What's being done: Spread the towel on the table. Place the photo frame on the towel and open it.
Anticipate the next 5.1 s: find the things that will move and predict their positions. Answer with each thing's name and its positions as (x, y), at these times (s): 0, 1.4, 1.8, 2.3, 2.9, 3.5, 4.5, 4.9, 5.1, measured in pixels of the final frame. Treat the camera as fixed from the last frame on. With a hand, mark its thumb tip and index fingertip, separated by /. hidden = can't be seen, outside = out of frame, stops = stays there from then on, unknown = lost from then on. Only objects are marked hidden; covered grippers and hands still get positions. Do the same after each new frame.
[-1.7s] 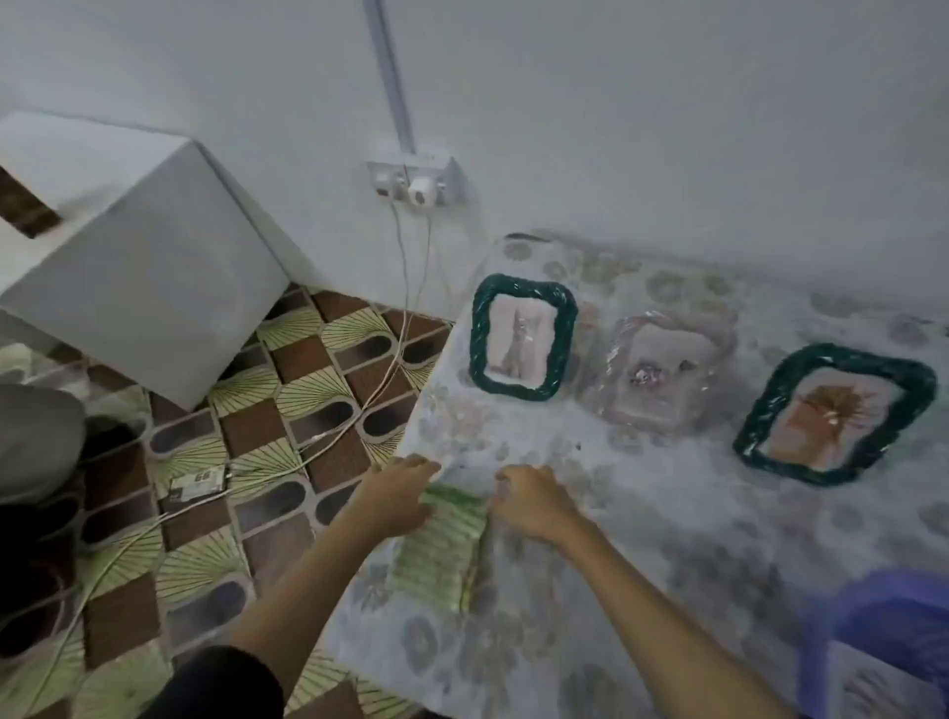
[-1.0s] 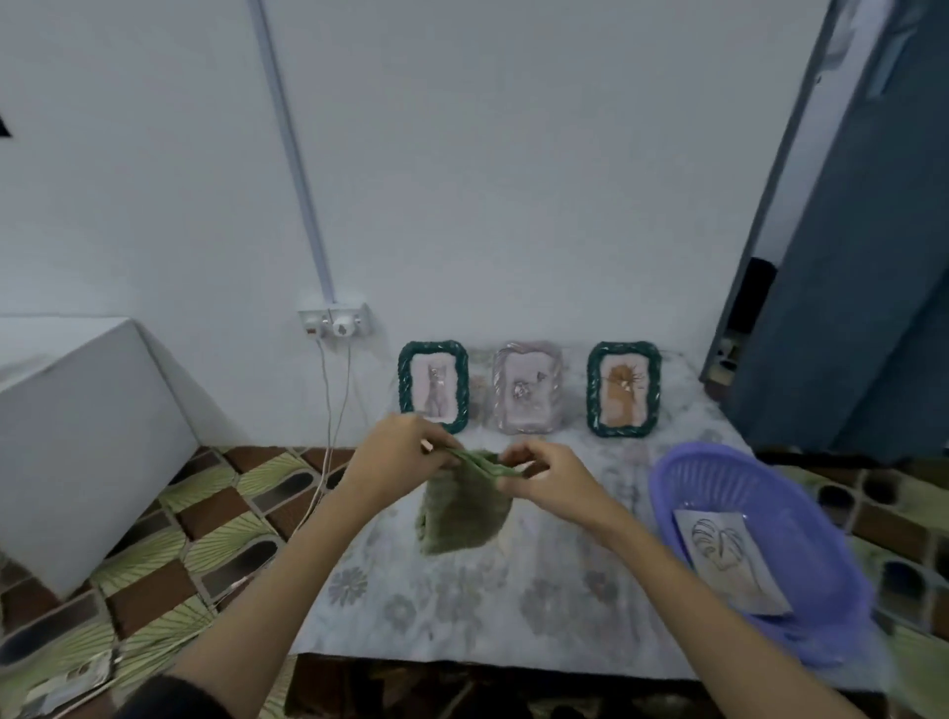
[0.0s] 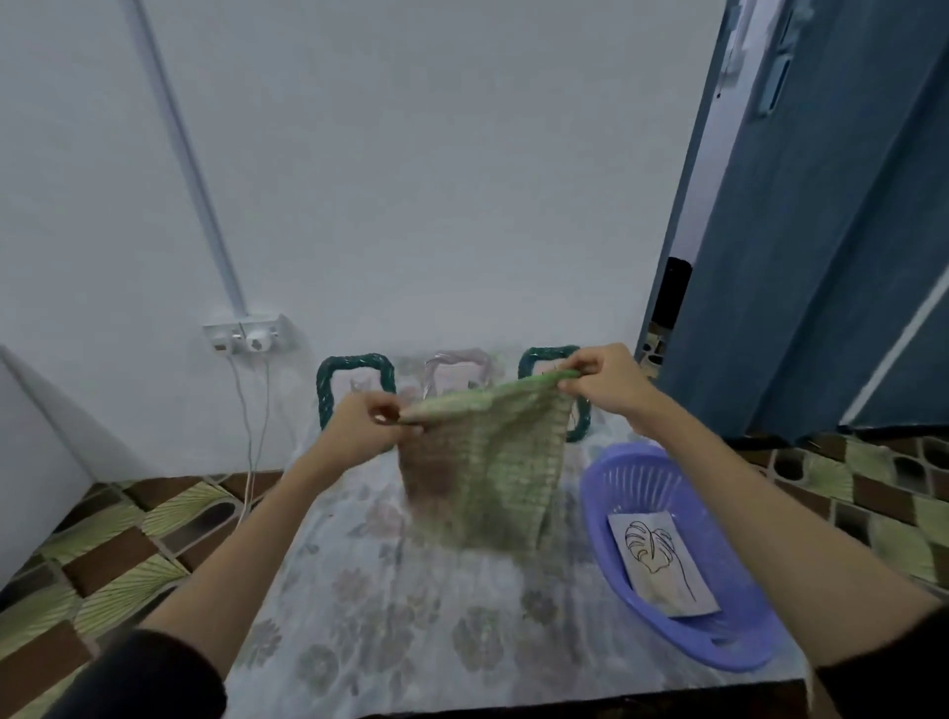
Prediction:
green checked towel: (486, 467) (452, 498) stops
pale pink photo frame: (457, 374) (454, 390) (452, 397) (426, 432) (455, 536) (478, 534) (442, 565) stops
brown cardboard frame backing: hidden hidden hidden hidden (520, 566) (481, 528) (451, 572) stops
white paper sheet: hidden (457, 396) (455, 404) (425, 436) (446, 507) hidden hidden hidden hidden
left hand: (418, 435)/(413, 428) (441, 421)/(423, 402) (437, 421)/(422, 398) (389, 451)/(387, 416) (416, 487)/(376, 456) (437, 598)/(444, 547) (436, 595)/(431, 563) (446, 628)/(445, 584) (446, 625)/(443, 582)
right hand: (561, 386)/(553, 378) (480, 425)/(503, 398) (476, 426)/(484, 405) (509, 440)/(492, 423) (487, 505)/(469, 513) (501, 507)/(499, 527) (479, 584)/(471, 586) (489, 636)/(489, 617) (490, 652)/(486, 627)

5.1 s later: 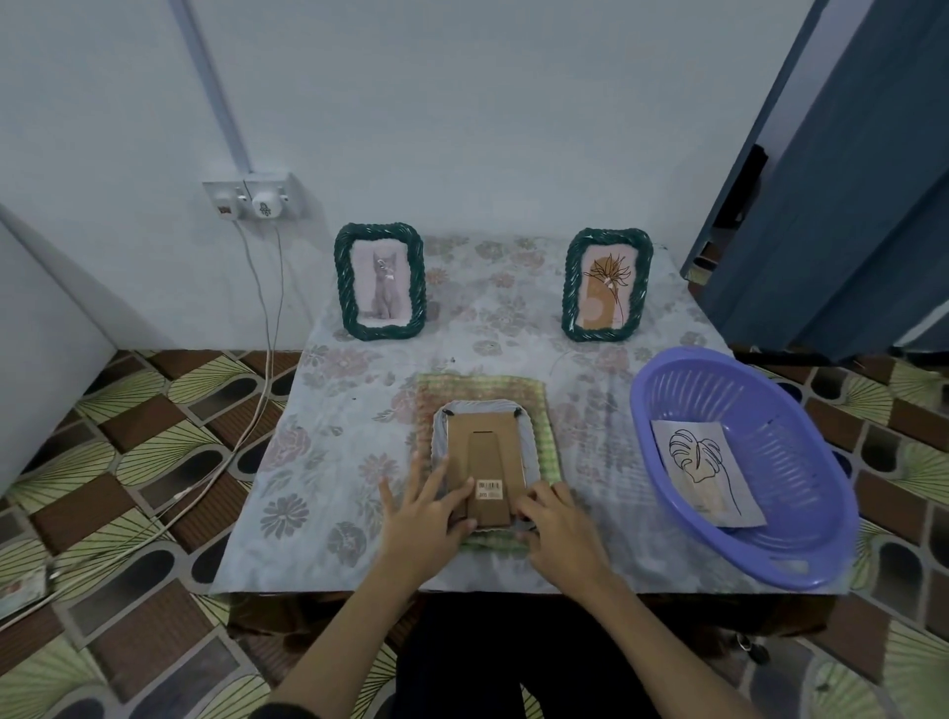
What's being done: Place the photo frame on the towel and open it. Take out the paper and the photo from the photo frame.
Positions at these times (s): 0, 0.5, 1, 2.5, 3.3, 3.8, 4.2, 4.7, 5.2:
brown cardboard frame backing: (485, 468) (485, 468) (485, 468) (485, 468) (481, 463) (498, 436) (542, 432) (573, 451) (548, 471)
white paper sheet: hidden hidden hidden hidden hidden hidden hidden (647, 444) (639, 415)
left hand: (476, 515)/(473, 474) (467, 514)/(460, 488) (447, 566)/(449, 539) (476, 483)/(445, 429) (476, 491)/(448, 437) (463, 428)/(461, 415) (490, 419)/(474, 420) (485, 420)/(539, 423) (511, 438)/(556, 434)
right hand: (519, 544)/(518, 520) (503, 526)/(482, 484) (502, 524)/(482, 486) (470, 427)/(455, 406) (512, 450)/(523, 453) (531, 424)/(536, 435) (577, 412)/(577, 417) (638, 395)/(644, 433) (667, 375)/(685, 405)

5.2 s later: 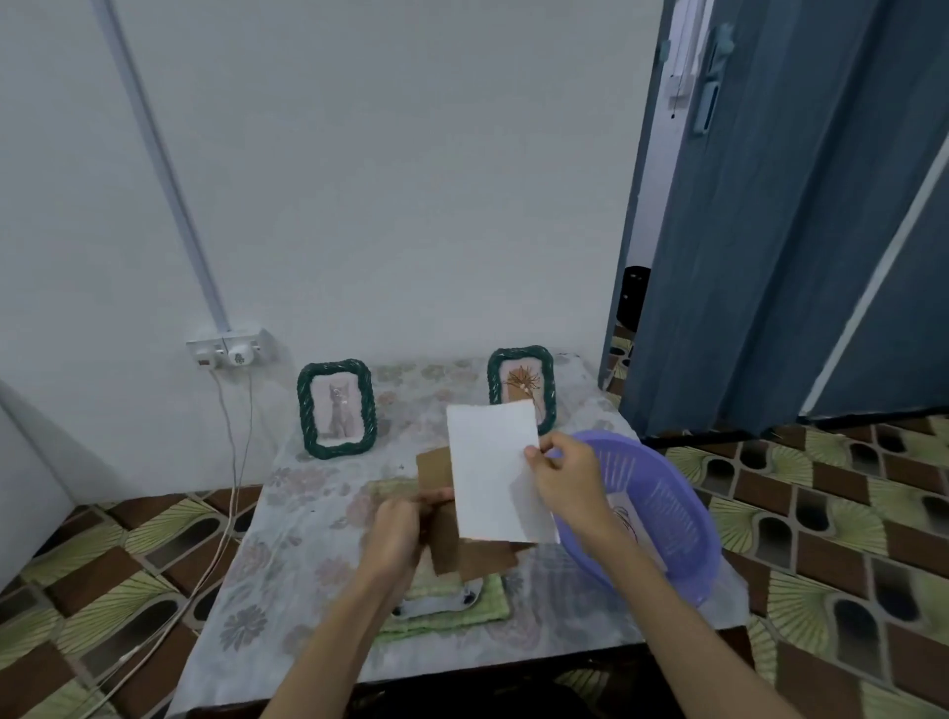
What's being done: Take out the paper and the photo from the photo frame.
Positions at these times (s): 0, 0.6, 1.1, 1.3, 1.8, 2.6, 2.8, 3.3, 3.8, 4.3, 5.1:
brown cardboard frame backing: (442, 519) (455, 541) (497, 544) (481, 534) (458, 546) (465, 546) (465, 543) (428, 533) (370, 508) (313, 557) (308, 578)
white paper sheet: (500, 471) (502, 537) (546, 543) (526, 543) (548, 559) (539, 547) stops
clear plastic sheet: hidden hidden hidden hidden hidden hidden hidden hidden hidden (360, 527) (354, 556)
purple plastic basket: (641, 514) (637, 510) (659, 503) (659, 503) (659, 503) (661, 506) (643, 517) (624, 529) stops
left hand: (427, 509)/(456, 498) (472, 541)/(470, 548) (517, 544)/(513, 547) (499, 543)/(497, 550) (453, 540)/(452, 533) (458, 539)/(459, 531) (458, 536)/(459, 528) (419, 530)/(421, 520) (281, 554)/(267, 538) (140, 626)/(141, 612) (312, 563)/(310, 551)
right hand: (528, 445)/(535, 462) (580, 548)/(600, 562) (581, 524)/(592, 533) (554, 559)/(562, 576) (576, 579)/(581, 559) (606, 532)/(617, 540) (578, 531)/(592, 550) (464, 536)/(491, 561) (407, 512)/(405, 532) (343, 553)/(346, 571) (369, 550)/(367, 562)

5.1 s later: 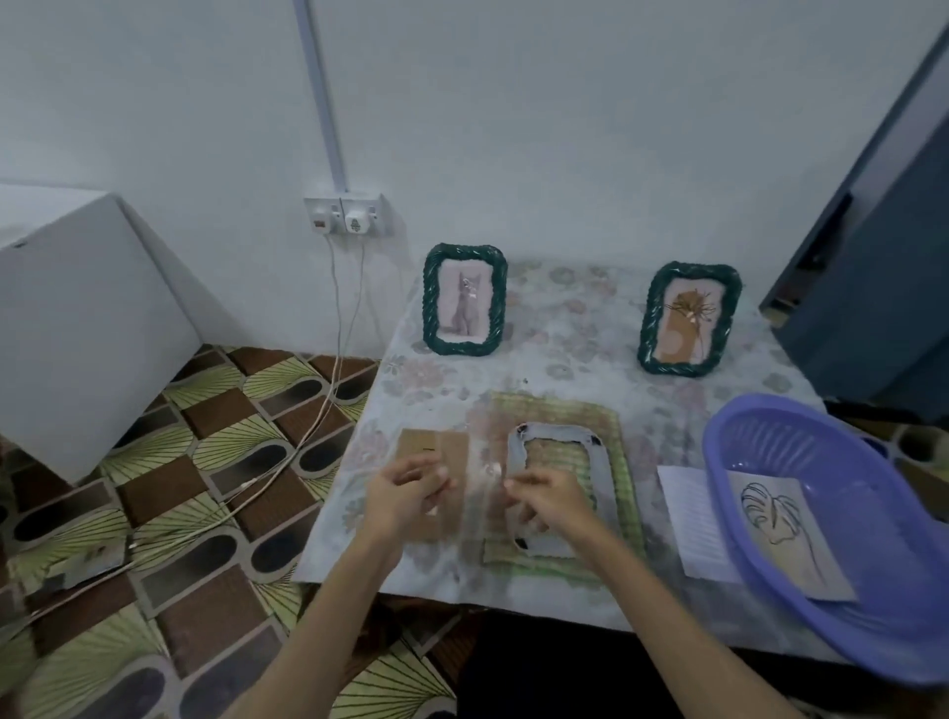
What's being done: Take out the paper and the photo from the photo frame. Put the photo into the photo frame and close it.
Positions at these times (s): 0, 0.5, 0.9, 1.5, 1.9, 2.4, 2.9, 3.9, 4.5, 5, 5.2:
clear plastic sheet: (486, 477) (561, 487) (557, 498) (557, 496) (561, 489) (561, 489) (561, 489) hidden hidden hidden hidden
leaf drawing photo: (787, 534) (787, 534) (787, 534) (787, 534) (787, 534) (778, 534) (807, 508) (602, 456) (563, 484) stops
left hand: (444, 477)/(441, 462) (515, 498)/(520, 481) (517, 521)/(527, 513) (522, 523)/(529, 523) (604, 488)/(607, 486) (753, 535)/(709, 485) (747, 518)/(716, 485) (572, 481)/(584, 457) (533, 518)/(525, 478) (529, 522)/(528, 495) (527, 518)/(525, 491)
right hand: (507, 477)/(502, 489) (601, 493)/(599, 502) (582, 492)/(585, 498) (589, 504)/(596, 491) (715, 459)/(713, 455) (820, 565)/(828, 555) (884, 519)/(879, 503) (634, 505)/(655, 521) (599, 519)/(597, 499) stops

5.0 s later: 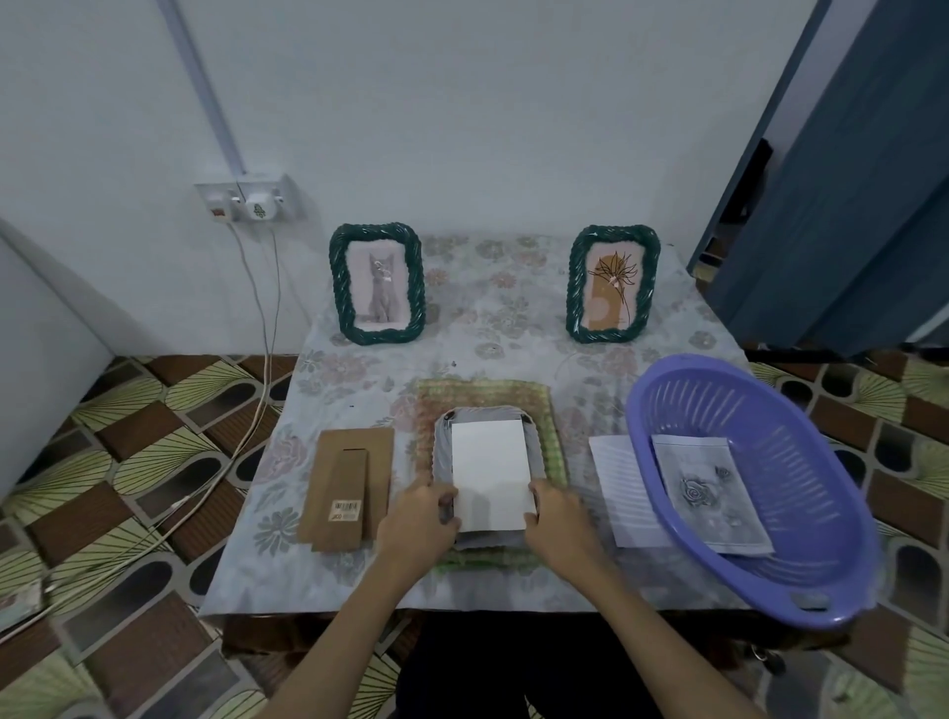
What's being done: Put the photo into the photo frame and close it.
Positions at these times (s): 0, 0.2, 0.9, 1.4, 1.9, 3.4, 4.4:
brown cardboard frame backing: (347, 486) (347, 486) (347, 486) (347, 486) (347, 486) (367, 450) (488, 476)
left hand: (457, 514)/(456, 486) (456, 510)/(453, 481) (456, 508)/(454, 479) (453, 507)/(456, 477) (458, 508)/(457, 484) (327, 472)/(326, 455) (451, 485)/(446, 467)
right hand: (531, 508)/(531, 489) (524, 508)/(528, 485) (524, 509)/(528, 484) (523, 509)/(528, 487) (531, 513)/(525, 490) (401, 460)/(402, 448) (518, 486)/(530, 474)

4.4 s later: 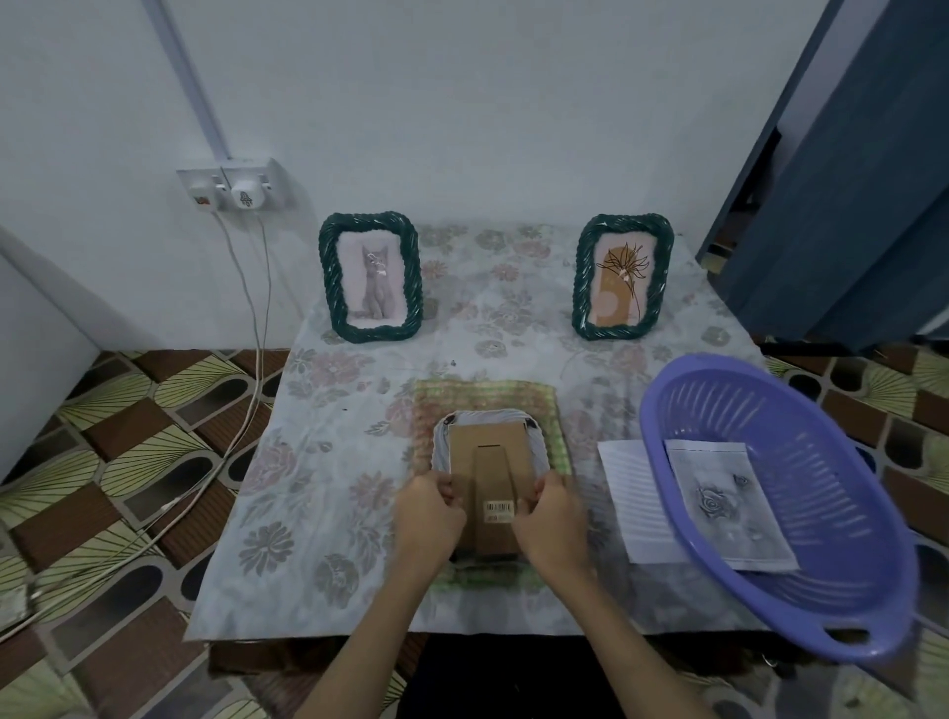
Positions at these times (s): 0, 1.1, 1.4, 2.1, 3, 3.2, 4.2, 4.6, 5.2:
left hand: (451, 495)/(446, 475) (499, 508)/(460, 458) (499, 506)/(461, 454) (476, 543)/(461, 477) (489, 515)/(477, 440) (494, 523)/(486, 441) (494, 522)/(461, 438) (494, 523)/(454, 438) (491, 520)/(451, 438)
right hand: (523, 497)/(535, 483) (541, 540)/(529, 522) (572, 596)/(556, 579) (505, 587)/(495, 544) (523, 466)/(525, 461) (522, 440)/(535, 413) (525, 440)/(519, 416) (461, 434)/(451, 408) (473, 441)/(453, 422)

